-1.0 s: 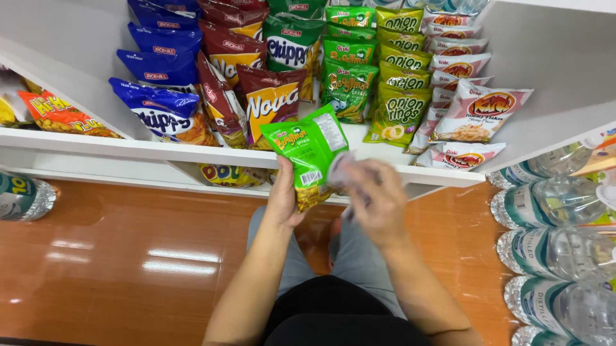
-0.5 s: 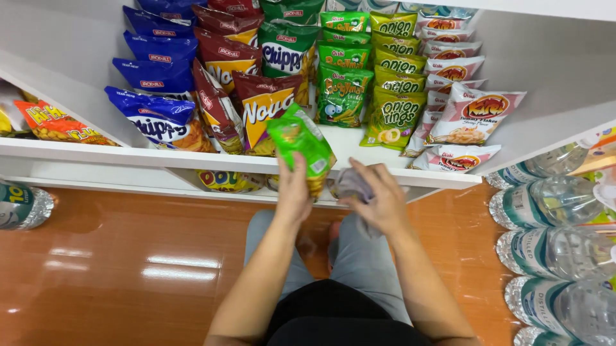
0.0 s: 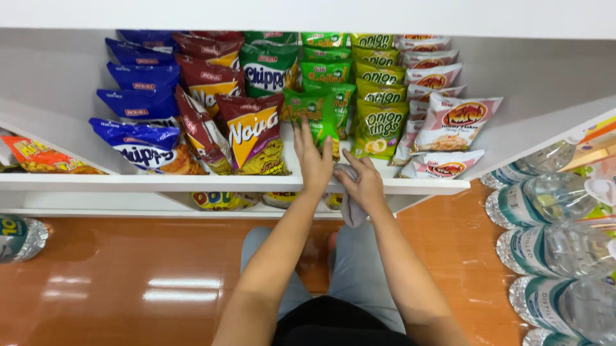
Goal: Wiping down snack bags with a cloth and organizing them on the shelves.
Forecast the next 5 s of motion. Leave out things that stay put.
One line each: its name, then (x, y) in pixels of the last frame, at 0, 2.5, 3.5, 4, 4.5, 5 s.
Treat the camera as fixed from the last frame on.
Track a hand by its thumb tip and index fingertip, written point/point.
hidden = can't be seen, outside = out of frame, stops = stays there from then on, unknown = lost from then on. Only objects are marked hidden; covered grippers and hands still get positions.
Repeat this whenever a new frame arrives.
gray cloth: (350, 197) (349, 183) (320, 186) (323, 184) (318, 179) (328, 175)
green Oishi Bogyman snack bag: hidden outside (321, 178) (323, 184) (322, 177) (299, 166)
left hand: (331, 136)/(305, 113) outside (333, 215)/(306, 170) (331, 215)/(308, 171) (314, 193)/(298, 166) (283, 174)/(273, 157)
right hand: (337, 174)/(344, 152) (345, 181)/(351, 171) (307, 199)/(307, 180) (314, 187)/(318, 175) (313, 189)/(312, 174) (328, 182)/(323, 170)

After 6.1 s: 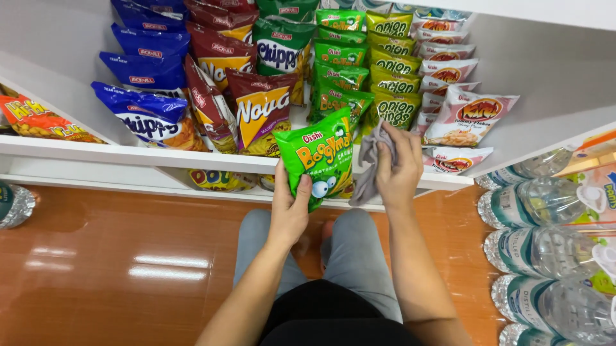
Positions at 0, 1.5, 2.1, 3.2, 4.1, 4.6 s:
gray cloth: (372, 161) (347, 155) (376, 149) (312, 191) (338, 196) (371, 160)
green Oishi Bogyman snack bag: (318, 159) (326, 180) (322, 171) (314, 154) (316, 146) (325, 108)
left hand: (306, 176)/(291, 149) (313, 184)/(311, 155) (296, 168)/(294, 147) (278, 152)/(280, 141) (319, 150)/(303, 127) (361, 152)/(360, 138)
right hand: (381, 142)/(383, 126) (353, 166)/(341, 155) (379, 152)/(374, 134) (320, 203)/(305, 191) (318, 198)/(327, 167) (362, 146)/(367, 129)

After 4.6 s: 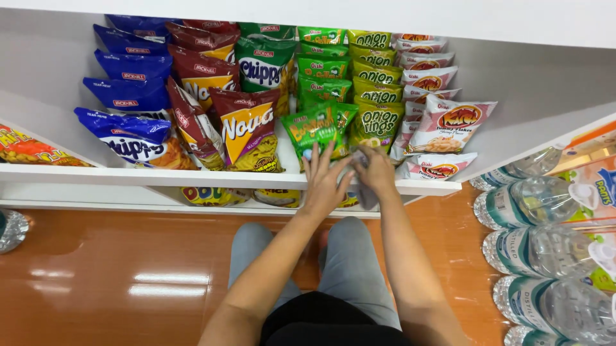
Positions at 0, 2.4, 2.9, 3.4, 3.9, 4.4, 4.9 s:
gray cloth: (364, 178) hidden (344, 151) (325, 154) (313, 150) (317, 143) (324, 161)
green Oishi Bogyman snack bag: (314, 133) hidden (331, 117) stops
green Oishi Bogyman snack bag: hidden outside outside (296, 153) (319, 166) (316, 165) (314, 156)
left hand: (352, 171)/(350, 158) outside outside (299, 183)/(269, 148) (321, 196)/(303, 157) (316, 190)/(299, 155) (295, 174)/(288, 152)

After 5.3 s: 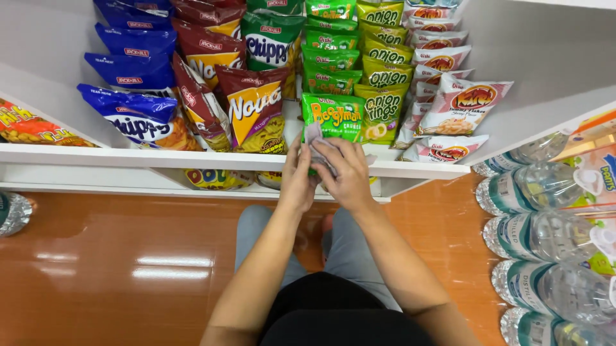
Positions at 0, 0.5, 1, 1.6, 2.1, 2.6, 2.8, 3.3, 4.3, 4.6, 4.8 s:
gray cloth: (318, 146) (322, 154) (333, 155) (349, 156) (375, 164) (344, 167) (336, 166) (376, 123) (316, 165) (340, 184) (358, 175)
green Oishi Bogyman snack bag: (334, 127) (323, 122) (312, 127) (307, 142) (321, 150) (323, 133) (321, 139) (327, 159) (299, 137) (312, 130) (327, 127)
left hand: (303, 144)/(302, 133) (298, 146)/(298, 135) (297, 141)/(301, 136) (290, 156)/(285, 143) (295, 163)/(293, 144) (342, 162)/(308, 129) (316, 153)/(303, 133) (304, 165)/(309, 145) (279, 144)/(277, 134) (299, 152)/(299, 128) (326, 159)/(330, 134)
right hand: (309, 161)/(311, 142) (316, 170)/(313, 158) (331, 158)/(325, 151) (346, 153)/(345, 144) (376, 136)/(376, 128) (325, 178)/(343, 144) (339, 174)/(337, 155) (377, 129)/(376, 115) (317, 181)/(307, 168) (322, 180)/(331, 156) (343, 160)/(351, 146)

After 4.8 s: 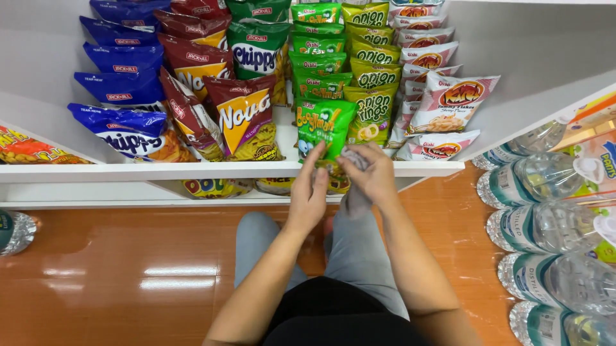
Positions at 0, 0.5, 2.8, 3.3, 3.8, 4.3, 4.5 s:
gray cloth: (355, 178) (371, 178) hidden hidden (355, 162) (366, 146) (368, 141)
green Oishi Bogyman snack bag: (322, 132) (332, 131) hidden hidden (338, 99) stops
green Oishi Bogyman snack bag: hidden hidden outside outside hidden outside (293, 133)
left hand: (319, 166)/(322, 140) (323, 134)/(295, 113) outside outside unknown
right hand: (339, 164)/(346, 149) (345, 149)/(364, 142) unknown

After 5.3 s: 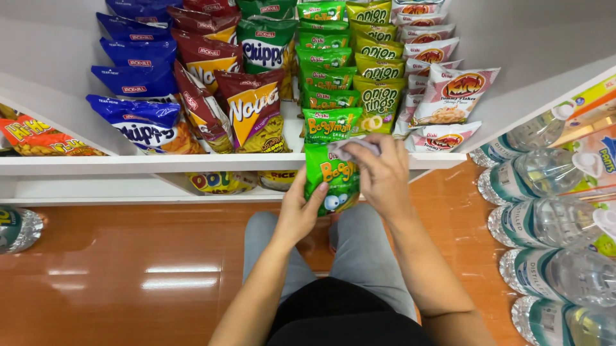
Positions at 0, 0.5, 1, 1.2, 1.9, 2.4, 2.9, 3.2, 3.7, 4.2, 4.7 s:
gray cloth: (352, 150) (332, 156) (315, 175) (326, 172) (345, 136) (330, 153) (357, 135) (367, 207) (330, 185) (360, 131) (359, 123)
green Oishi Bogyman snack bag: (333, 176) (328, 158) (310, 147) (289, 141) (316, 155) (321, 153) (321, 164) (322, 157) (318, 135) (322, 165) (318, 161)
left hand: (327, 184)/(320, 158) (319, 169)/(308, 144) (290, 150)/(279, 134) (268, 145)/(257, 132) (291, 158)/(280, 138) (305, 161)/(295, 138) (302, 170)/(299, 145) (296, 160)/(286, 138) (320, 160)/(300, 136) (307, 171)/(311, 155) (296, 169)/(300, 151)
right hand: (356, 152)/(343, 147) (335, 163)/(329, 149) (319, 194)/(308, 185) (334, 191)/(321, 182) (354, 144)/(344, 135) (343, 161)/(332, 154) (368, 136)/(352, 130) (359, 183)/(348, 162) (322, 194)/(322, 171) (371, 144)/(361, 132) (374, 136)/(361, 126)

